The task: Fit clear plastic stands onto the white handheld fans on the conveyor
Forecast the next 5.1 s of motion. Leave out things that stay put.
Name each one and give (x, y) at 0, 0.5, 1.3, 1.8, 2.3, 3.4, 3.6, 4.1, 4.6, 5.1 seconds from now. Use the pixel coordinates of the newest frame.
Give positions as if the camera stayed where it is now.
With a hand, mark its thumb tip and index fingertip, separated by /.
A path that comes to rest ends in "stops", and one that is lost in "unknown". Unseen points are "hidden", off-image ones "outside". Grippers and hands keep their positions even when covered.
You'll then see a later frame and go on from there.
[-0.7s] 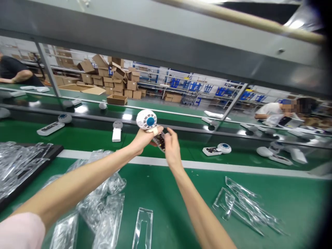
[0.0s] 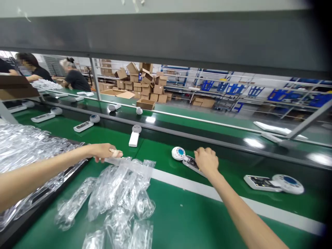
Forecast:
white handheld fan: (188, 160) (146, 154) stops
clear plastic bag: (130, 167) (131, 177) (127, 184) (132, 181) (173, 202) (215, 237) (141, 211) (109, 194) (111, 195) (99, 195)
clear plastic bag: hidden (147, 189) (164, 208) (155, 191) outside outside (144, 221) hidden hidden hidden
clear plastic bag: hidden hidden hidden hidden (132, 227) (132, 227) (132, 225) (131, 220) (166, 235) outside
left hand: (122, 156)/(118, 156) (127, 169)/(127, 167) (135, 169)/(135, 165) (138, 167)/(137, 167) (177, 188)/(178, 194) (286, 231)/(237, 173) (174, 197)/(172, 187) (129, 187)/(130, 186) (128, 188)/(128, 189) (127, 178)/(123, 177)
right hand: (195, 151)/(194, 152) (147, 164)/(150, 165) (162, 180)/(162, 177) (145, 170)/(148, 172) (247, 241)/outside (208, 173)/(218, 173) (180, 170)/(176, 166) (160, 216)/(157, 218) (188, 202)/(183, 206) (190, 213)/(192, 229)

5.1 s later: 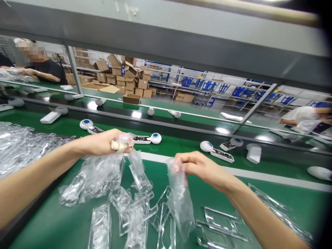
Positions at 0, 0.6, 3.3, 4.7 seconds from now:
white handheld fan: (147, 139) (147, 139) hidden (136, 125)
clear plastic stand: hidden hidden (154, 159) (143, 135)
clear plastic bag: (109, 165) (91, 141) hidden hidden
clear plastic bag: (180, 199) (122, 139) hidden hidden
left hand: (129, 152)/(125, 152) (114, 121)/(114, 125) unknown
right hand: (174, 164)/(175, 173) (138, 163)/(138, 164) (153, 155)/(150, 143) (143, 146)/(146, 128)

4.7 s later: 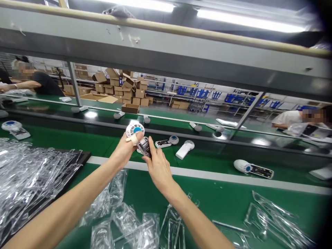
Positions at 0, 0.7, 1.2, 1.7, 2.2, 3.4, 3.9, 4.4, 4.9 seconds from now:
white handheld fan: (139, 138) (116, 130) (96, 134) (96, 134) (96, 134) (96, 134) (96, 134) hidden hidden
white handheld fan: (163, 148) (163, 148) (125, 145) (142, 147) (146, 146) (113, 127) (93, 129) stops
white handheld fan: (167, 142) (167, 142) (167, 142) (167, 142) (167, 142) (167, 142) (123, 129) (137, 130) (164, 153)
white handheld fan: (185, 149) (185, 149) (185, 149) (185, 149) (185, 149) (134, 141) (137, 157) (146, 192) (146, 192)
clear plastic stand: (170, 220) (170, 220) (170, 220) (170, 220) (170, 220) hidden hidden (170, 226) (187, 209)
clear plastic stand: (145, 147) (119, 139) hidden hidden hidden hidden hidden hidden hidden
clear plastic stand: (186, 205) (186, 205) (181, 200) (145, 152) (147, 150) (114, 135) hidden hidden hidden
left hand: (145, 134)/(142, 135) (124, 127)/(118, 129) (122, 135)/(112, 136) (144, 129)/(138, 130) (154, 133)/(147, 137) (121, 126)/(114, 127) (122, 136)/(123, 129) (136, 125)/(128, 121) (159, 132)/(156, 132)
right hand: (145, 158)/(148, 139) (169, 163)/(172, 175) (181, 185)/(186, 175) (156, 148)/(152, 138) (143, 155)/(150, 143) (129, 146)/(128, 140) (135, 157)/(132, 157) (166, 201)/(179, 211) (194, 193)/(188, 193)

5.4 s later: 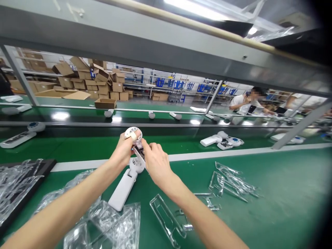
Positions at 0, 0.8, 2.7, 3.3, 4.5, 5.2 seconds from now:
white handheld fan: (136, 144) (134, 136) (101, 132) stops
white handheld fan: (177, 142) (177, 142) (98, 139) (143, 133) (139, 129) (83, 131)
white handheld fan: (212, 140) (212, 140) (212, 140) (212, 140) (212, 140) (151, 137)
clear plastic stand: (167, 220) (167, 220) (136, 157) (140, 141) hidden hidden
clear plastic stand: (139, 152) (139, 145) hidden hidden hidden hidden
clear plastic stand: (203, 202) (203, 202) (203, 202) (203, 202) (199, 202) (194, 178)
left hand: (145, 130)/(139, 133) (140, 129)/(129, 123) (100, 132)/(93, 131) (148, 121)/(136, 119) (136, 128)/(126, 126) (157, 136)/(157, 129)
right hand: (147, 151)/(142, 140) (142, 153)/(145, 135) (139, 160)/(140, 147) (143, 150)/(145, 135) (197, 194)/(195, 192) (197, 171)/(192, 162)

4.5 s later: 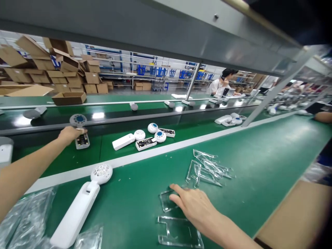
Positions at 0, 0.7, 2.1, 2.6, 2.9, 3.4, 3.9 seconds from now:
white handheld fan: (80, 131) outside stops
white handheld fan: (129, 140) (107, 134) hidden outside outside stops
white handheld fan: (151, 141) (151, 141) (151, 141) (151, 141) (151, 141) (51, 164) (6, 146)
clear plastic stand: (174, 199) (168, 173) (86, 154) (51, 142) hidden hidden hidden
clear plastic stand: (180, 232) (180, 232) (180, 232) (180, 232) (171, 206) (162, 178) (128, 157)
left hand: (98, 126)/(86, 125) (127, 132)/(128, 123) (82, 139)/(85, 131) (59, 123)/(53, 125) (76, 142)/(67, 130) (94, 154)/(98, 145) (88, 122)/(83, 118)
right hand: (171, 191)/(170, 188) (172, 165)/(167, 156) (116, 135)/(111, 136) (132, 192)/(132, 181) unknown

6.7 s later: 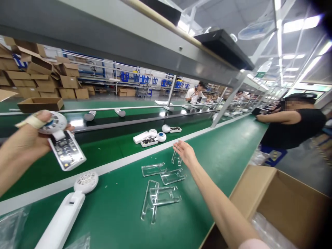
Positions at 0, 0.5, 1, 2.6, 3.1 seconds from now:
white handheld fan: hidden (118, 145) (132, 149) (77, 142) (77, 142)
clear plastic stand: (177, 156) (180, 160) (135, 157) hidden hidden
right hand: (178, 140)/(176, 139) (188, 164)/(176, 158) (135, 157)/(137, 141) unknown

